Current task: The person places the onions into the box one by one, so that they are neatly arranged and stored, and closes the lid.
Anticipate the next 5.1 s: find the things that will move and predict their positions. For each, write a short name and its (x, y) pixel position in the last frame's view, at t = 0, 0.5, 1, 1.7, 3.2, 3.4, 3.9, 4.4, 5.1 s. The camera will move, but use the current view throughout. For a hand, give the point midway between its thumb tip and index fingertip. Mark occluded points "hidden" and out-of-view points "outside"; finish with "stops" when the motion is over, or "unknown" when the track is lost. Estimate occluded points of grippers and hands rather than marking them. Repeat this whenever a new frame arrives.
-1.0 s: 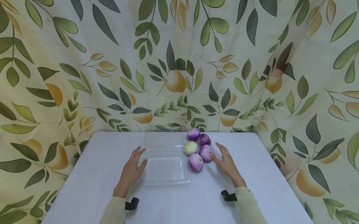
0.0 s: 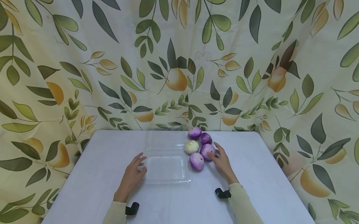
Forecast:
large light purple onion: (208, 152) (208, 152) (208, 152) (211, 152) (210, 144) (207, 145) (198, 149) (189, 152) (181, 155)
right hand: (218, 147) (217, 147) (216, 148) (219, 147) (219, 141) (216, 141) (207, 145) (197, 149) (189, 151)

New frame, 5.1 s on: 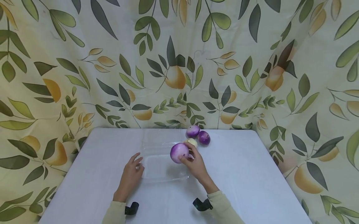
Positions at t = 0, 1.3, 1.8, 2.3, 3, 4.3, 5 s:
large light purple onion: (179, 153) (164, 157) (158, 158) (157, 159) (154, 158) (152, 158) (151, 157)
right hand: (188, 149) (172, 152) (165, 153) (163, 153) (161, 152) (160, 153) (162, 150)

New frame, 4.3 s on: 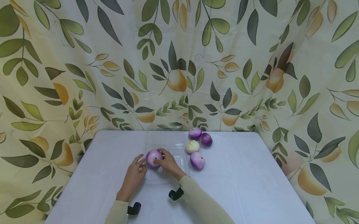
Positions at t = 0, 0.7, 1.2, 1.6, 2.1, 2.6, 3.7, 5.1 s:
right hand: (163, 155) (164, 151) (166, 147) (173, 146) (181, 143) (191, 141) (205, 147) (205, 154)

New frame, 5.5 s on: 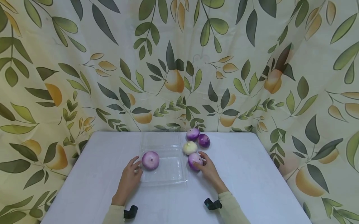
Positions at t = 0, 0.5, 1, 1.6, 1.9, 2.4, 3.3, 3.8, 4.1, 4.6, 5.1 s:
light purple onion with dark root spot: (195, 162) (197, 160) (199, 157) (198, 154) (195, 154) (188, 156) (173, 161) (168, 165) (165, 166) (161, 168) (157, 170)
right hand: (202, 157) (205, 156) (206, 153) (205, 151) (202, 151) (195, 153) (181, 158) (176, 162) (172, 163) (166, 164) (162, 167)

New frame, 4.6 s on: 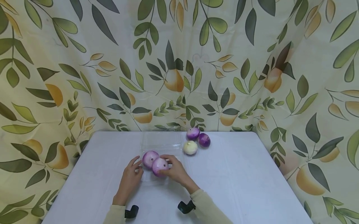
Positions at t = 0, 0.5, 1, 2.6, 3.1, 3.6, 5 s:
light purple onion with dark root spot: (160, 167) (157, 169) (155, 171) (153, 172) stops
right hand: (166, 164) (162, 166) (161, 168) (161, 168) (160, 168) (161, 167) (168, 156)

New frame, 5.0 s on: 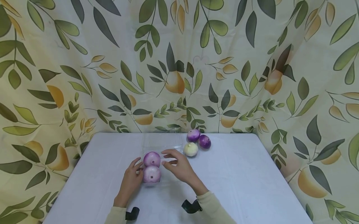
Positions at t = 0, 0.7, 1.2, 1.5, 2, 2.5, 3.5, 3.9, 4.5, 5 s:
right hand: (168, 157) (174, 154) (184, 153) (189, 153) (197, 154) (204, 154) (213, 153) (215, 152) (218, 144) (219, 141)

